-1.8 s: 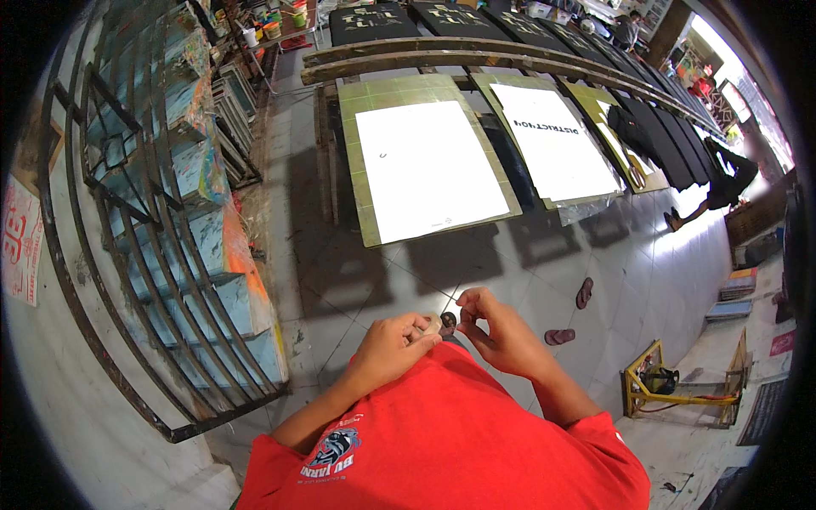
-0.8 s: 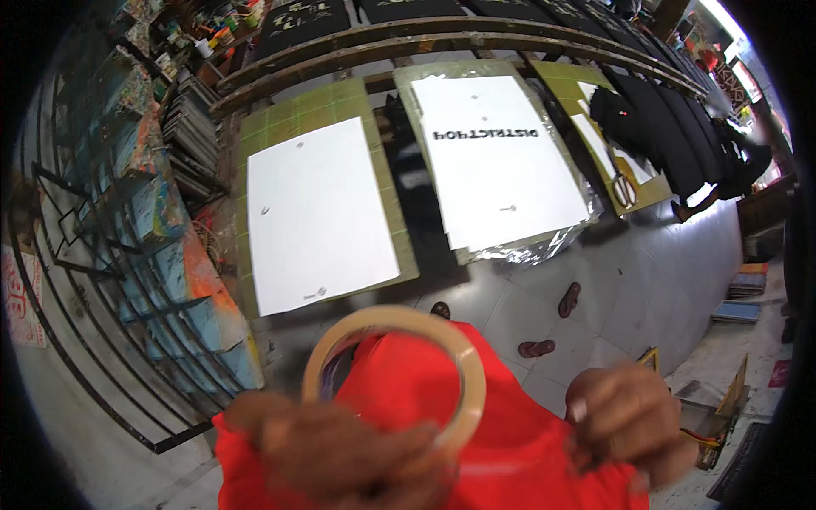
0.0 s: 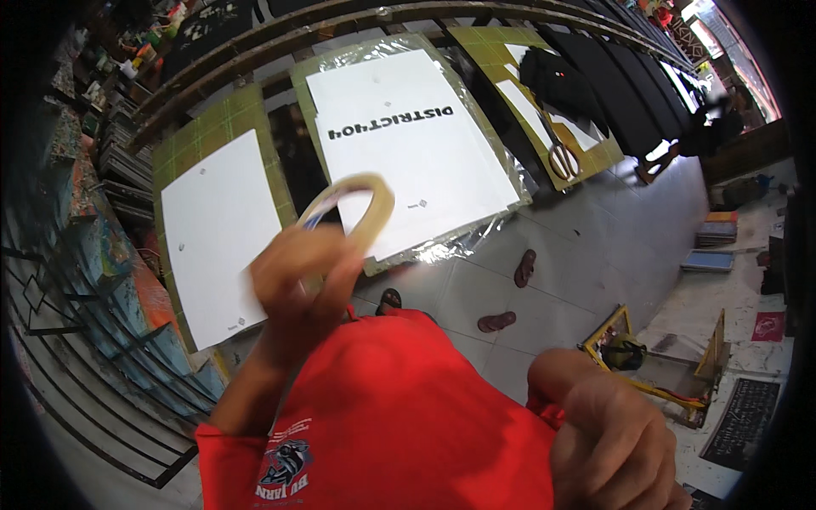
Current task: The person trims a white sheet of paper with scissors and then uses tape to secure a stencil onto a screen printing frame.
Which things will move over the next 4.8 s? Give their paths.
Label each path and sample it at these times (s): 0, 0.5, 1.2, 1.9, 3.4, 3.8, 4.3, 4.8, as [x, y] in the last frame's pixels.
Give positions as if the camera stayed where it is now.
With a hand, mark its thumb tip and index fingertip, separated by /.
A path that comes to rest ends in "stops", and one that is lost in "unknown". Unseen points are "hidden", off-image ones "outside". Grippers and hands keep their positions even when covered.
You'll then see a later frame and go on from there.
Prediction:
roll of clear tan tape: [344, 227] [385, 209] stops
strip of clear tape: hidden [477, 290] [427, 263] [332, 278] [297, 228] [296, 223] [296, 219] [274, 215]
left hand: [361, 272]/[354, 255] [398, 234]/[397, 227] [420, 269]/[425, 274] [328, 283]/[324, 282] [277, 282]/[254, 247] [280, 286]/[256, 247] [283, 289]/[254, 242] [272, 255]/[243, 224]
right hand: outside [492, 291]/[505, 270] [437, 270]/[426, 250] [340, 287]/[339, 249] [302, 213]/[309, 220] [293, 206]/[307, 213] [306, 190]/[301, 211] [280, 195]/[274, 206]

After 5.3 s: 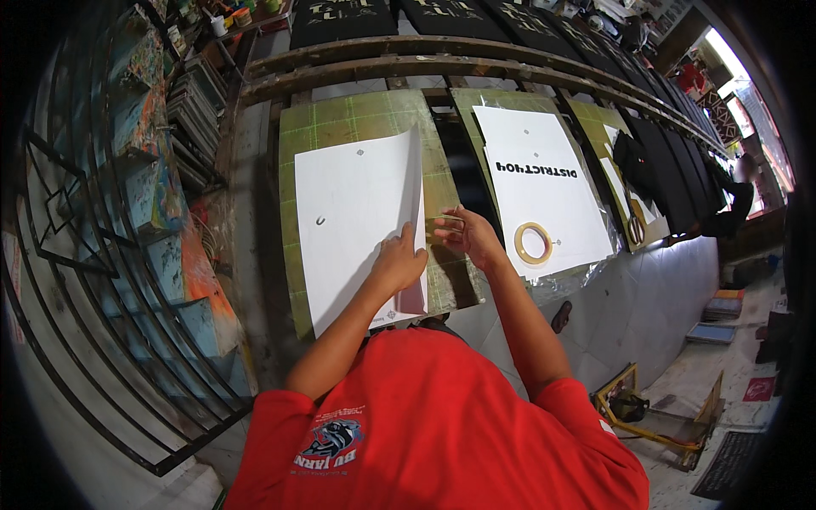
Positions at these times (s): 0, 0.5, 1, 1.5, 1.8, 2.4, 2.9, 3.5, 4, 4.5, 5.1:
roll of clear tan tape: [533, 244] [533, 244] [533, 244] [533, 244] [533, 244] [533, 244] [532, 243] [527, 243] [527, 246] [547, 258] [693, 344]
left hand: [418, 251]/[404, 228] [425, 253]/[412, 215] [432, 254]/[418, 214] [441, 254]/[428, 211] [460, 254]/[434, 214] [463, 261]/[436, 215] [446, 254]/[421, 207] [515, 259]/[520, 249] [525, 264]/[528, 257] [552, 265]/[544, 261] [720, 361]/[722, 371]
right hand: [459, 206]/[443, 212] [450, 198]/[440, 207] [448, 198]/[438, 207] [446, 201]/[436, 211] [451, 202]/[444, 212] [460, 208]/[452, 218] [538, 247]/[540, 241] [542, 269]/[549, 257] [544, 260]/[548, 248] [577, 266]/[580, 247] [754, 368]/[756, 361]

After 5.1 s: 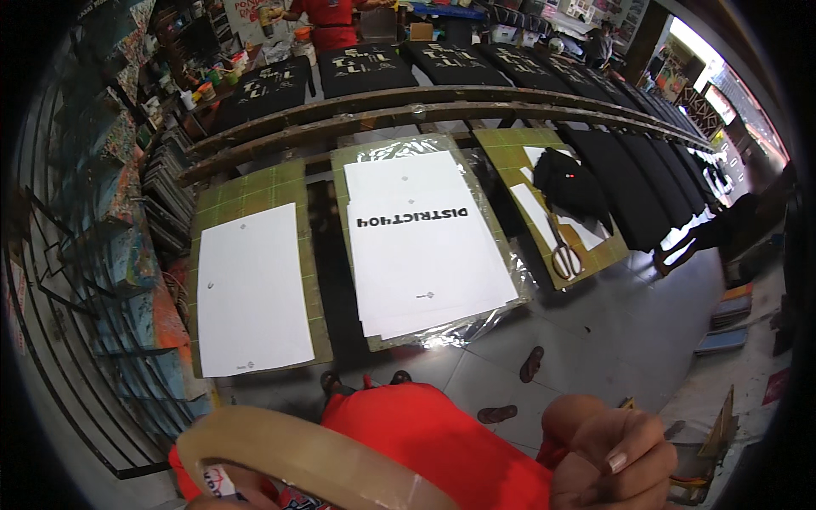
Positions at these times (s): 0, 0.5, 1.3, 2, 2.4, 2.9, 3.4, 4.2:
roll of clear tan tape: [312, 469] [347, 464] [417, 291] stops
strip of clear tape: hidden [621, 488] [417, 307] [199, 354] [180, 353] [177, 339] [169, 331] [198, 323]
left hand: outside outside [429, 295]/[425, 296] [209, 351]/[215, 358] [182, 351]/[188, 356] [174, 336]/[184, 341] [175, 332]/[176, 338] [195, 319]/[198, 325]
right hand: outside outside [447, 315]/[433, 300] [213, 363]/[188, 352] [188, 362]/[170, 348] [183, 347]/[167, 333] [171, 340]/[159, 327] [226, 386]/[223, 378]

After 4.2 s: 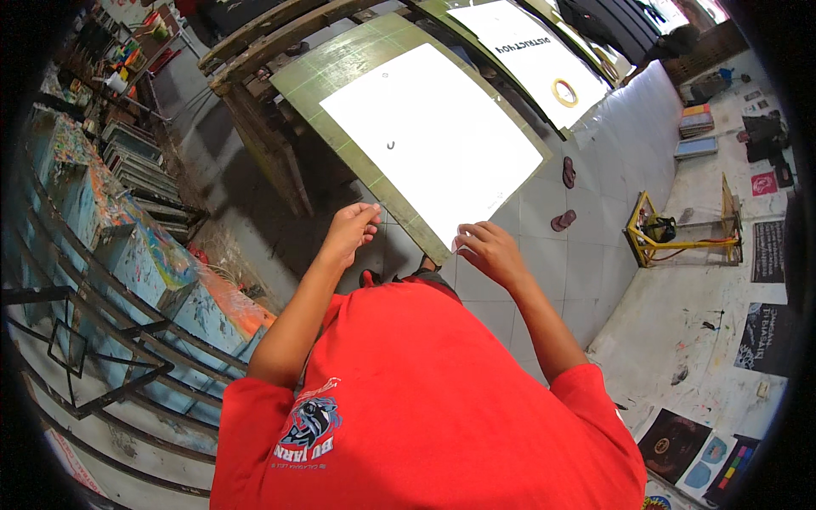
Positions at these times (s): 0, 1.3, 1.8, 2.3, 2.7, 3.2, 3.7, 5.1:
white paper sheet with small marks: [433, 143] [434, 133] [435, 129] [436, 130] [435, 130] [435, 133] [435, 135] [436, 125]
strip of clear tape: [381, 209] [390, 182] [401, 178] [398, 176] [397, 176] [399, 177] [399, 175] hidden
left hand: [376, 206]/[378, 213] [383, 177]/[386, 184] [396, 172]/[398, 178] [394, 173]/[399, 178] [395, 174]/[399, 177] [398, 173]/[401, 176] [397, 168]/[400, 176] [307, 326]/[310, 329]
right hand: [464, 251]/[463, 241] [461, 233]/[458, 217] [471, 228]/[468, 209] [467, 230]/[464, 213] [462, 234]/[459, 216] [443, 217]/[449, 209] [417, 193]/[401, 173] [350, 179]/[342, 161]

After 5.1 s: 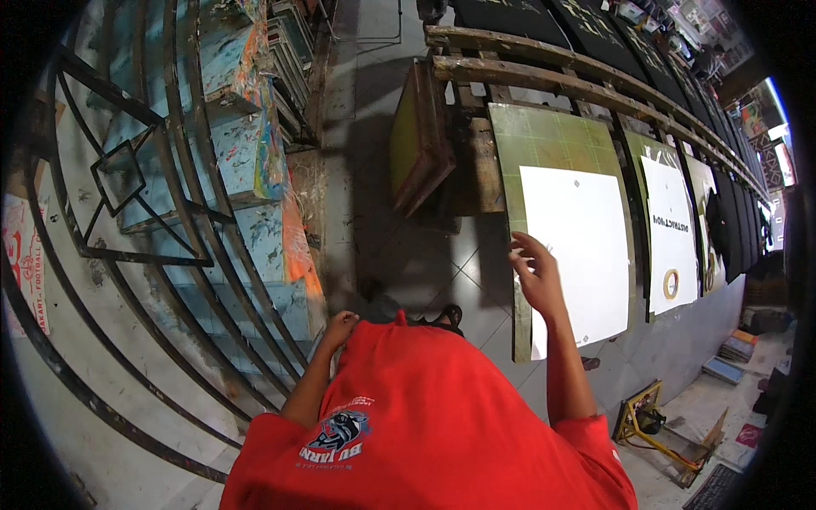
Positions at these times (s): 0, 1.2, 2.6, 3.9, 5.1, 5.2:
aluminium screen printing frame with yellow-green mesh: [408, 138] [404, 130] [336, 194] [381, 476] [590, 273] [590, 270]
left hand: [356, 316]/[354, 318] [290, 352]/[294, 358] [256, 269]/[269, 272] outside [513, 357]/[504, 335] [515, 354]/[506, 332]
right hand: [512, 255]/[514, 234] [425, 160]/[438, 146] [360, 235]/[370, 226] [487, 495]/[480, 478] [644, 333]/[652, 309] [644, 331]/[651, 307]

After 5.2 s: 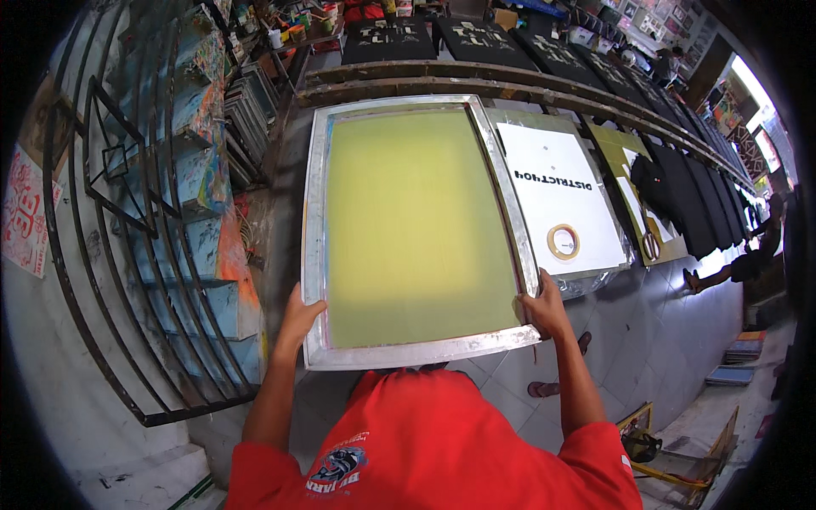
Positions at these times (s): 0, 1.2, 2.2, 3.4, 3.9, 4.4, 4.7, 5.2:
left hand: [325, 302]/[320, 282] [318, 287]/[315, 270] [319, 279]/[316, 265] [318, 282]/[315, 268] [318, 283]/[315, 268] [312, 277]/[313, 268] stops
right hand: [520, 296]/[529, 269] [504, 287]/[518, 260] [502, 278]/[515, 255] [500, 282]/[519, 257] [503, 281]/[518, 254] [502, 282]/[517, 257] [505, 274]/[516, 259] [506, 270]/[516, 259]

